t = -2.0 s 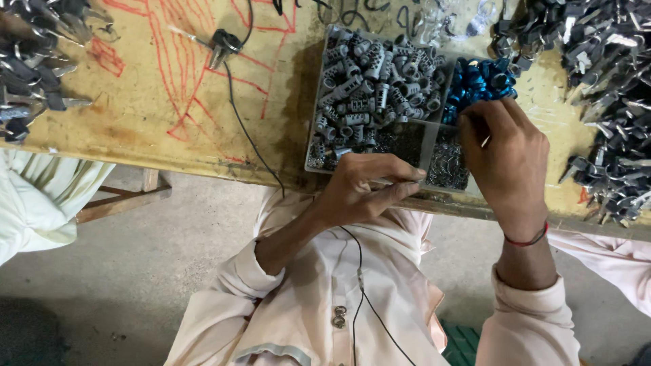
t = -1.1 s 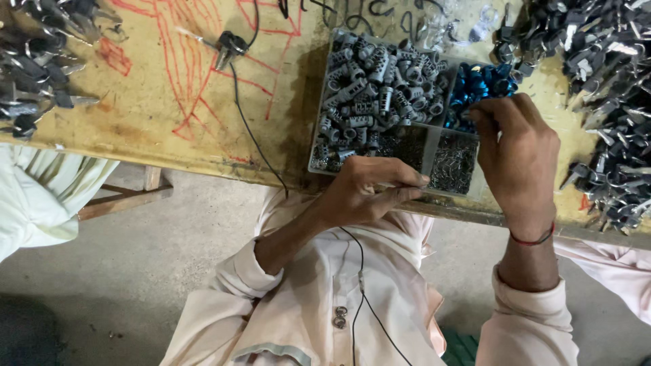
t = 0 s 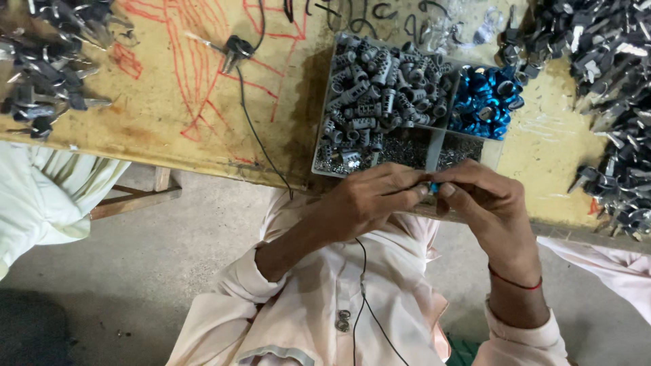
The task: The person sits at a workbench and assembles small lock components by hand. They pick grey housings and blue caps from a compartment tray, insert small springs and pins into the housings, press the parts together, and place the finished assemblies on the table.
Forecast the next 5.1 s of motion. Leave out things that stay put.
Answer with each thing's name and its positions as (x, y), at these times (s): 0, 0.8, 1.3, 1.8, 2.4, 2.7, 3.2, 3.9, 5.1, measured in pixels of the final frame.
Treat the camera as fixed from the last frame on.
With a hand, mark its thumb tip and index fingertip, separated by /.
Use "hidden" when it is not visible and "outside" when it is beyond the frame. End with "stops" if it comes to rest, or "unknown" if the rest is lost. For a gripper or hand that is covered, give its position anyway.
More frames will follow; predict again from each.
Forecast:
grey lock housing: (422, 188) (419, 206) (427, 184) (425, 186) (424, 182) (426, 196) (432, 206) (527, 133) (527, 133)
shiny blue cap: (433, 188) (430, 207) (438, 185) (436, 188) (435, 183) (435, 197) (444, 209) (523, 143) (523, 143)
pair of black-headed keys on a ring: hidden hidden hidden (608, 108) (568, 171) (461, 198) (458, 214) (513, 165) (513, 165)
left hand: (403, 205)/(425, 191) (424, 219)/(439, 190) (433, 194)/(442, 176) (429, 196)/(438, 179) (428, 192)/(440, 174) (420, 203)/(438, 182) (434, 222)/(448, 185) (363, 169)/(365, 164) (366, 175)/(375, 158)
right hand: (445, 192)/(437, 179) (436, 211)/(444, 172) (579, 81)/(606, 65) outside/(624, 96) (604, 149)/(587, 151) (466, 198)/(470, 169) (456, 220)/(466, 164) (419, 170)/(425, 158) (412, 174)/(419, 159)

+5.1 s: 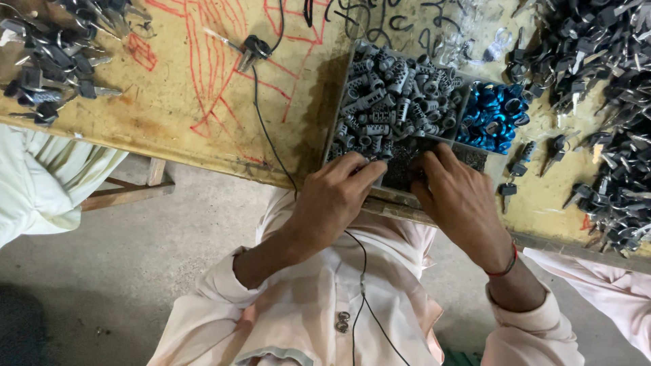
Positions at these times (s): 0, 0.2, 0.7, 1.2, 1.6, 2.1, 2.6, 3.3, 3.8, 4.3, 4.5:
small silver metal lock piece: hidden hidden (364, 160) (363, 160) (363, 160) (408, 191) (416, 197) (417, 205) stops
left hand: (369, 181)/(380, 165) (367, 182)/(378, 166) (362, 181)/(377, 162) (360, 179)/(374, 164) (365, 179)/(373, 163) (399, 193)/(406, 183) (407, 197)/(413, 190) (410, 208)/(412, 198) stops
right hand: (414, 183)/(421, 168) (415, 182)/(417, 167) (422, 177)/(425, 163) (423, 174)/(426, 162) (422, 172)/(427, 160) (417, 197)/(415, 194) (421, 198)/(413, 196) (424, 208)/(431, 186) (428, 206)/(433, 187) stops

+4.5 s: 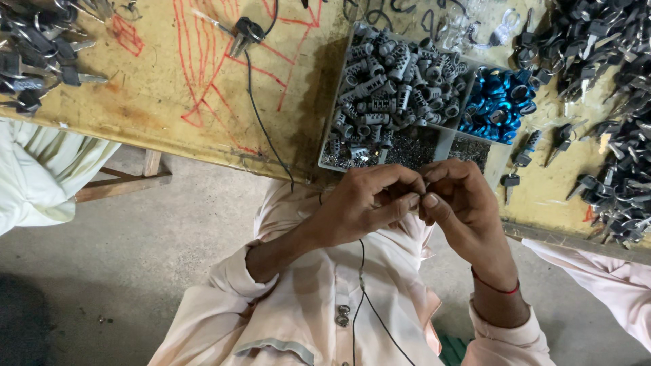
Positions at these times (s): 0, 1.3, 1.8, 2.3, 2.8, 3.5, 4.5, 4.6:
grey lock housing: hidden hidden hidden hidden hidden (441, 174) (421, 197) (422, 196)
small silver metal lock piece: (421, 195) (431, 189) (436, 193) (428, 201) (416, 192) (426, 186) hidden hidden
left hand: (414, 201)/(417, 188) (423, 194)/(427, 186) (424, 197)/(430, 187) (424, 206)/(429, 201) (411, 194)/(417, 193) (419, 191)/(423, 189) (416, 197)/(408, 195) (418, 196)/(408, 194)
right hand: (430, 198)/(436, 180) (459, 189)/(462, 187) (443, 196)/(444, 198) (437, 202)/(446, 200) (498, 155)/(500, 155) (450, 180)/(455, 161) (443, 196)/(434, 188) (442, 198)/(434, 189)

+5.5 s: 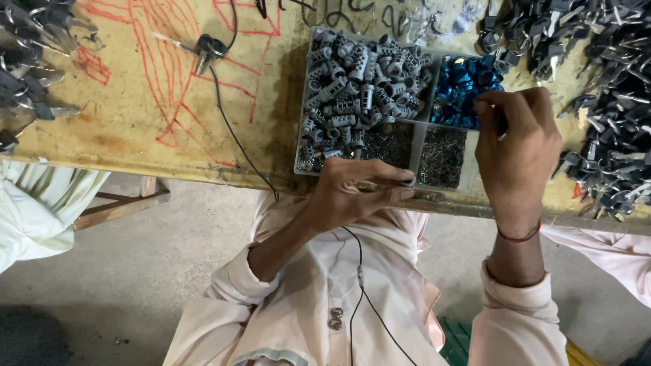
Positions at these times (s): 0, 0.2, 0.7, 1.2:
shiny blue cap: hidden (467, 129) (415, 189) hidden
left hand: (401, 196)/(407, 178) (399, 197)/(404, 185) (400, 217)/(404, 204) (410, 206)/(419, 181)
right hand: (479, 104)/(482, 105) (476, 131)/(471, 122) (429, 192)/(420, 180) (420, 195)/(425, 171)

